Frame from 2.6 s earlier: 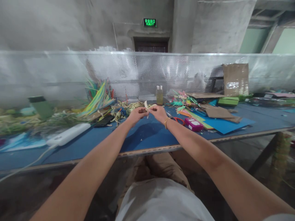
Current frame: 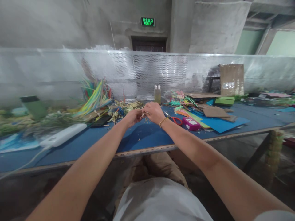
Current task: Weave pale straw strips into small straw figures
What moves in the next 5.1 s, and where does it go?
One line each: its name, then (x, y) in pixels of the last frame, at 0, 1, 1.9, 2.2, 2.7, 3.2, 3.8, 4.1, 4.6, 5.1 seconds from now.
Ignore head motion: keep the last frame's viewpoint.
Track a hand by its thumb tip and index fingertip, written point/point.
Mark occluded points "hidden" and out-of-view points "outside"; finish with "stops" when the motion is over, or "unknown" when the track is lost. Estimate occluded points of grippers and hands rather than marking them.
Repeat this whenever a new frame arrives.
pale woven straw piece: (143, 112) (145, 108) (146, 107) (146, 107) (146, 108) (145, 109) (144, 108) (146, 107) stops
right hand: (145, 112)/(143, 113) (146, 109)/(147, 110) (145, 108)/(147, 112) (145, 108)/(147, 108) (146, 107)/(145, 106) (145, 110)/(144, 111) (145, 110)/(145, 111) stops

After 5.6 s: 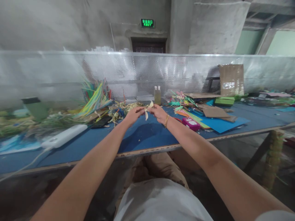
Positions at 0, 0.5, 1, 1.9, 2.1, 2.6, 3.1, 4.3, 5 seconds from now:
left hand: (146, 111)/(147, 109) (146, 112)/(146, 107) (146, 113)/(147, 107) (143, 110)/(142, 108) (143, 109)/(140, 108) (146, 113)/(144, 109) (143, 112)/(144, 108) (144, 114)/(143, 112) (146, 117)/(144, 114)
right hand: (147, 109)/(149, 108) (144, 110)/(147, 110) (146, 112)/(145, 107) (144, 112)/(143, 111) (145, 113)/(142, 109) (146, 107)/(146, 110) (144, 109)/(145, 111) (144, 112)/(147, 115) (146, 108)/(144, 110)

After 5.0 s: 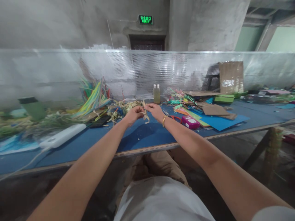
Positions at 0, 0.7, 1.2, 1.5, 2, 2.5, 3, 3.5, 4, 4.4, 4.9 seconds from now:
left hand: (145, 115)/(143, 113) (143, 111)/(139, 109) (144, 112)/(140, 108) (144, 113)/(143, 108) (144, 109)/(143, 108) stops
right hand: (144, 107)/(143, 108) (142, 114)/(140, 112) (144, 108)/(145, 110) (143, 109)/(145, 110) (145, 108)/(146, 110) (143, 109)/(147, 110) (142, 110)/(146, 109) (143, 107)/(146, 110) (143, 108)/(145, 109) (142, 109)/(144, 110) (142, 110)/(145, 112)

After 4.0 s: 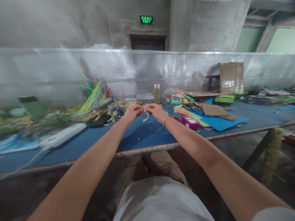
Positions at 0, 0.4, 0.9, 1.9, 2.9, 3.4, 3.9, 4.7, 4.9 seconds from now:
right hand: (143, 108)/(145, 109) (143, 109)/(144, 110) (142, 110)/(145, 112) (144, 107)/(148, 113) (146, 106)/(147, 108) (148, 104)/(149, 106) (149, 109)/(148, 105) (143, 110)/(145, 110) (143, 108)/(145, 109)

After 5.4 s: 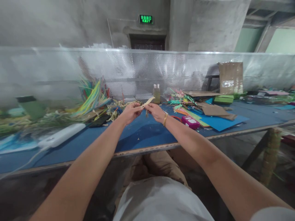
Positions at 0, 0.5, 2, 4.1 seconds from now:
left hand: (144, 109)/(140, 106) (142, 105)/(143, 108) (147, 113)/(144, 115) (143, 109)/(139, 108)
right hand: (143, 105)/(143, 108) (145, 106)/(142, 107) (146, 105)/(149, 107) (142, 110)/(146, 114)

